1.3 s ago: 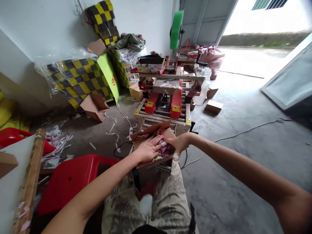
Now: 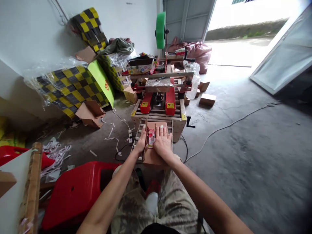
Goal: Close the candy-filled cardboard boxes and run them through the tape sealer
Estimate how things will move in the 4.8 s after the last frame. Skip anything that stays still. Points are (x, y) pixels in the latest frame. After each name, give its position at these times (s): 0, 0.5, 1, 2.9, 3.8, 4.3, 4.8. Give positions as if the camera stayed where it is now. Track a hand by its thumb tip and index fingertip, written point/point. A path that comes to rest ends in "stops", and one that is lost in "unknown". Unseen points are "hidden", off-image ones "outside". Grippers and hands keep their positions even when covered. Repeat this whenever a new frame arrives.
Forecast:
candy-filled cardboard box: hidden hidden hidden hidden outside (131, 155) (155, 143)
left hand: (146, 130)/(148, 125) (156, 137)/(154, 129) (152, 136)/(153, 129) unknown
right hand: (157, 138)/(158, 127) (164, 135)/(161, 127) (159, 137)/(158, 128) outside outside/(47, 202) (152, 134)/(149, 122) (170, 117)/(168, 117)

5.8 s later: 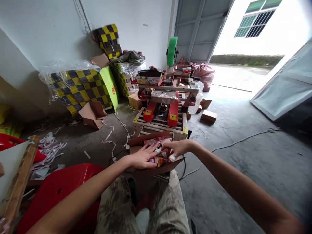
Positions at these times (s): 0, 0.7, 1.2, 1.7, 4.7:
left hand: (155, 166)/(162, 149) (155, 156)/(157, 143) (138, 135)/(137, 126) (154, 148)/(155, 140) (133, 152)/(130, 144)
right hand: (169, 164)/(163, 154) (162, 151)/(161, 141) (156, 151)/(151, 147) (160, 149)/(158, 137) (184, 139)/(175, 136)

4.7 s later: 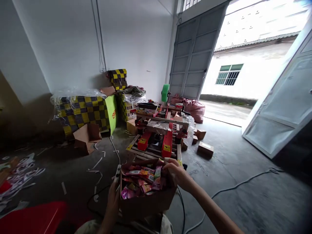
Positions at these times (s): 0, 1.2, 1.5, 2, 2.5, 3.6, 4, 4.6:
candy-filled cardboard box: (145, 187) (147, 189) (148, 192) (151, 190) (151, 186) (151, 152) hidden hidden
left hand: (118, 188)/(117, 177) (149, 184)/(145, 170) (131, 191)/(129, 173) (149, 179)/(152, 171) (154, 185)/(152, 171) (152, 149)/(153, 147) unknown
right hand: (174, 176)/(165, 171) (154, 177)/(152, 165) (144, 184)/(141, 174) (153, 179)/(149, 171) (156, 172)/(156, 168) (154, 154)/(153, 153) unknown

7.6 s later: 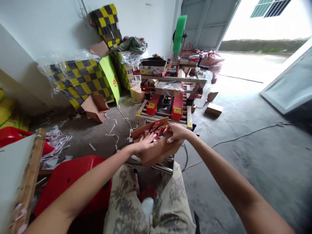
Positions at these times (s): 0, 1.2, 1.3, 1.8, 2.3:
left hand: (156, 142)/(157, 134) (154, 131)/(155, 125) (156, 133)/(157, 126) stops
right hand: (169, 141)/(168, 130) (156, 141)/(152, 137) (158, 141)/(153, 138) (163, 136)/(163, 135) (160, 140)/(157, 139)

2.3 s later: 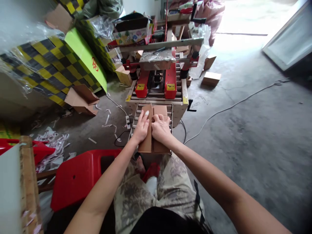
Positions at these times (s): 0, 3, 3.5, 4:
candy-filled cardboard box: hidden (110, 165) (158, 126) (157, 124)
right hand: (153, 127)/(150, 127) (128, 136)/(115, 140) (184, 109)/(182, 112) unknown

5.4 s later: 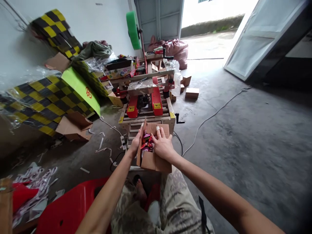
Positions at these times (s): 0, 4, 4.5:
candy-filled cardboard box: hidden (114, 174) (139, 147)
right hand: (153, 143)/(151, 134) (138, 140)/(133, 130) (153, 141)/(153, 138)

